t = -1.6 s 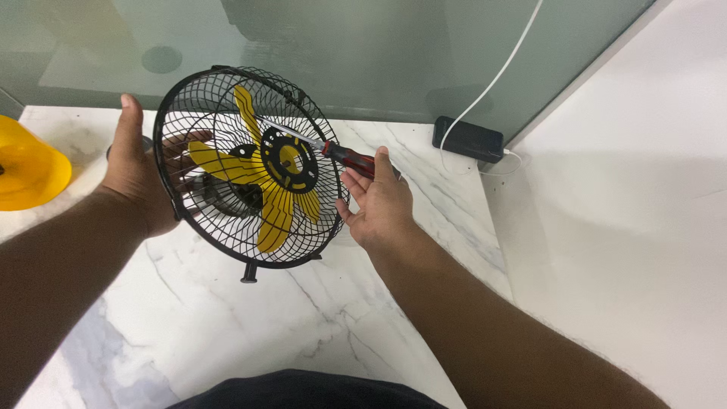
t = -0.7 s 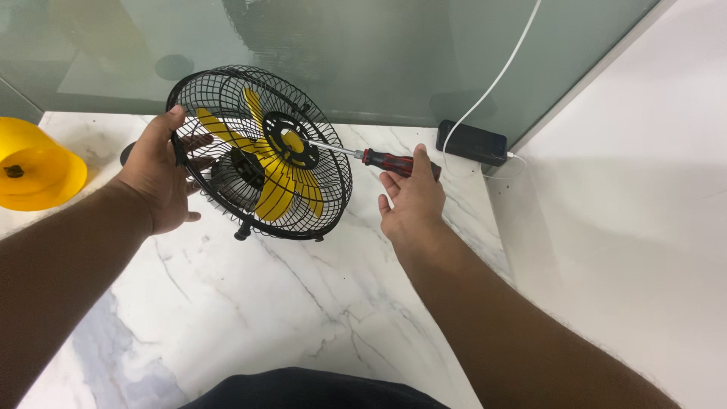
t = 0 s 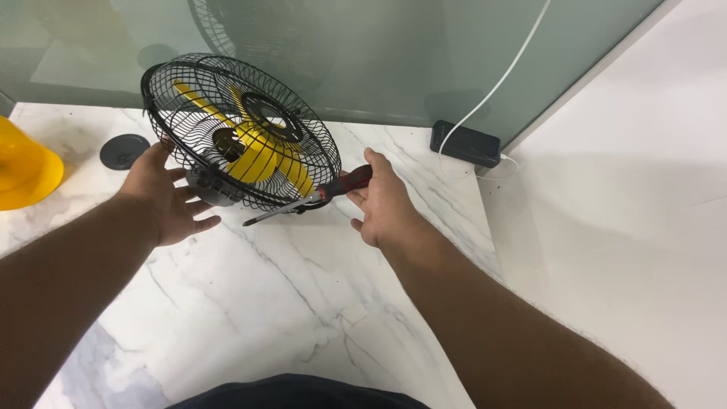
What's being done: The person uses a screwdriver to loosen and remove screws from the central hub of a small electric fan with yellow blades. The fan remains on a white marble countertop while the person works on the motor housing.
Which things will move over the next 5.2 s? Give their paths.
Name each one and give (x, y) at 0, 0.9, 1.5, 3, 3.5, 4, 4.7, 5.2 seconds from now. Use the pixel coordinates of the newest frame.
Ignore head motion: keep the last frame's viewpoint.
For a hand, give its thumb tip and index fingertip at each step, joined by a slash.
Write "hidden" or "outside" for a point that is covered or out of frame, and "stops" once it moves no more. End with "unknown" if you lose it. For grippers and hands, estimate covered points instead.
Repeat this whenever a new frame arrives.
small fan with yellow blades and black cage: (241, 136) (229, 155) (215, 132) (260, 179) (260, 180) (240, 174) (227, 177) (227, 177)
red and black screwdriver: (321, 193) (321, 230) (266, 239) (380, 164) (370, 144) (362, 128) (308, 112) (293, 112)
left hand: (170, 142)/(197, 170) (188, 163)/(194, 165) (160, 115)/(123, 112) (269, 183)/(274, 137) (287, 184)/(262, 133) (239, 175)/(226, 107) (213, 186)/(223, 117) (243, 181)/(221, 113)
right hand: (367, 152)/(350, 170) (335, 171)/(333, 185) (273, 179)/(281, 191) (433, 107)/(422, 124) (431, 104)/(420, 120) (421, 86)/(412, 105) (326, 58)/(337, 74) (297, 59)/(317, 69)

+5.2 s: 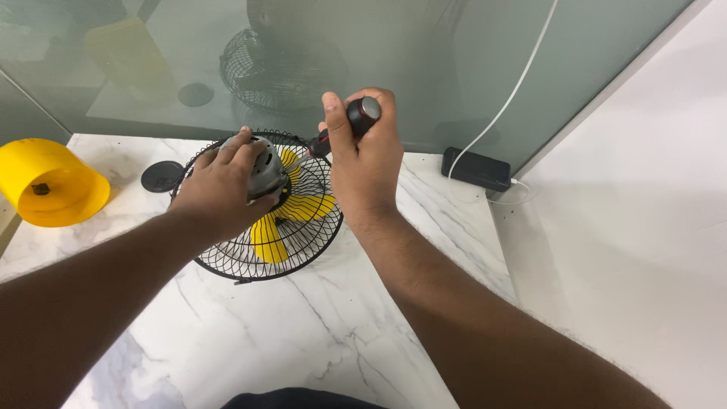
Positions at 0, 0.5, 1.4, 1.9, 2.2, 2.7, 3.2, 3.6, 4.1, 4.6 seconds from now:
red and black screwdriver: (323, 143) (320, 144) (313, 127) (317, 134) (315, 133) (310, 120) (311, 118) (312, 116) (317, 120) (320, 129)
left hand: (274, 205)/(257, 144) (270, 193)/(260, 142) (260, 196)/(257, 141) (262, 199)/(255, 140) (263, 202)/(255, 142) (265, 202)/(255, 141) (265, 205)/(258, 140) stops
right hand: (328, 99)/(344, 106) (322, 98)/(339, 107) (326, 109)/(343, 84) (324, 102)/(348, 93) (310, 101)/(350, 89) (301, 94)/(319, 69) (316, 93)/(336, 69) (316, 80)/(347, 69) (332, 87)/(349, 81) (333, 90)/(361, 82)

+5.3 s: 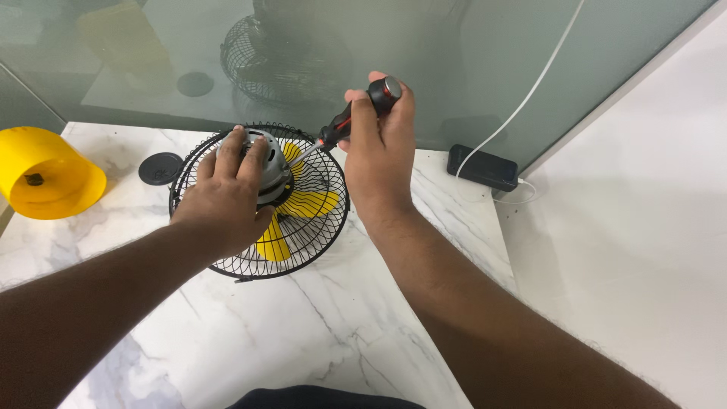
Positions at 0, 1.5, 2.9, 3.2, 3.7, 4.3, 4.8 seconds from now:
red and black screwdriver: (336, 131) (333, 122) (326, 162) (329, 159) (332, 158) (327, 171) (320, 168)
left hand: (268, 210)/(259, 137) (274, 187)/(239, 126) (257, 205)/(234, 128) stops
right hand: (362, 97)/(373, 79) (358, 86)/(362, 75) (330, 138)/(345, 127) (335, 130)/(368, 132) (349, 140)/(364, 119) (342, 141)/(352, 134) (333, 142)/(344, 133)

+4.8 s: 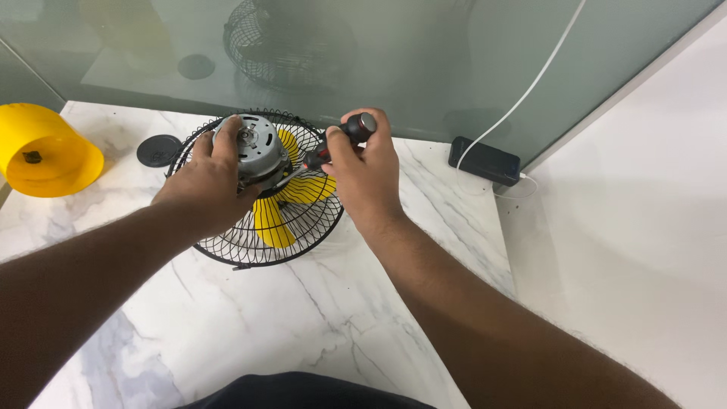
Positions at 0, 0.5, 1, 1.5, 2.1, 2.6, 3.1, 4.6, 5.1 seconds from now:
red and black screwdriver: (318, 157) (319, 159) (313, 160) (325, 159) (304, 165) (310, 165) (329, 152) (321, 144) (318, 146)
left hand: (256, 192)/(230, 115) (247, 203)/(228, 117) (245, 194)/(230, 116) (254, 198)/(237, 123) (247, 207)/(236, 121) (245, 206)/(234, 123) (245, 207)/(235, 123) (269, 199)/(231, 124) (272, 186)/(231, 125)
right hand: (332, 130)/(343, 122) (331, 137)/(347, 123) (315, 146)/(345, 126) (333, 140)/(367, 111) (306, 143)/(341, 109) (313, 143)/(339, 138) (336, 134)/(359, 122) (346, 126)/(358, 88) (333, 108)/(366, 100)

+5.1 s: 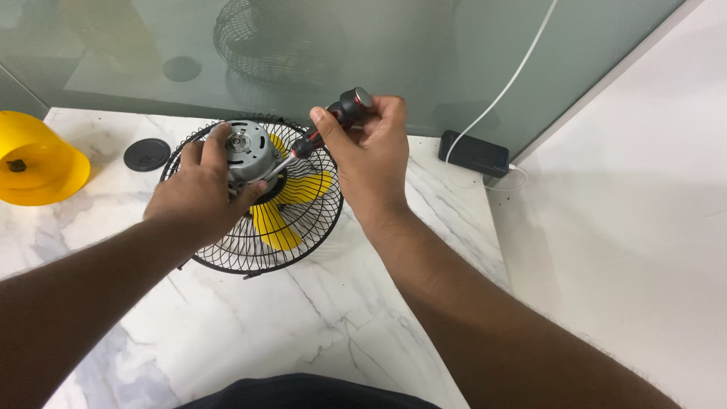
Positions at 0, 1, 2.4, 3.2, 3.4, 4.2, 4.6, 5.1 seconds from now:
red and black screwdriver: (307, 144) (332, 139) (337, 139) (329, 137) (323, 133) (328, 142) stops
left hand: (263, 187)/(218, 127) (248, 186)/(218, 115) (257, 196)/(249, 122) (274, 188)/(230, 129) stops
right hand: (319, 106)/(353, 96) (344, 115)/(367, 106) (353, 118)/(373, 106) (338, 109)/(368, 112) (332, 108)/(353, 104) (354, 110)/(356, 107) (352, 104)/(374, 114) (354, 112)/(370, 108)

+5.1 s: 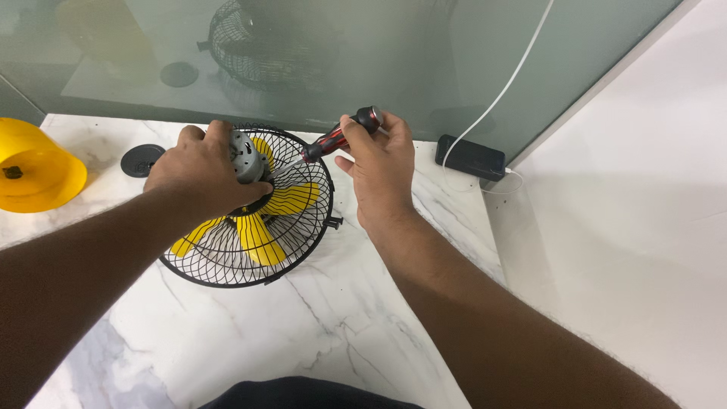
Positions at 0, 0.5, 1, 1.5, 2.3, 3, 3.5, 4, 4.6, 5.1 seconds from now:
red and black screwdriver: (318, 149) (319, 145) (319, 149) (316, 147) (314, 146) (318, 148) (315, 150) (301, 151) stops
left hand: (270, 195)/(220, 136) (270, 195)/(220, 138) (269, 198)/(221, 133) (263, 196)/(220, 129) (263, 196)/(220, 131) (263, 196)/(218, 130) (263, 196)/(216, 129) (256, 210)/(222, 126) stops
right hand: (348, 120)/(364, 116) (353, 123)/(353, 114) (347, 117)/(360, 117) (339, 114)/(348, 119) (338, 118)/(341, 105) (342, 114)/(350, 108) (324, 122)/(345, 128) (298, 127)/(328, 127) (289, 132)/(326, 133) (292, 129)/(329, 130)

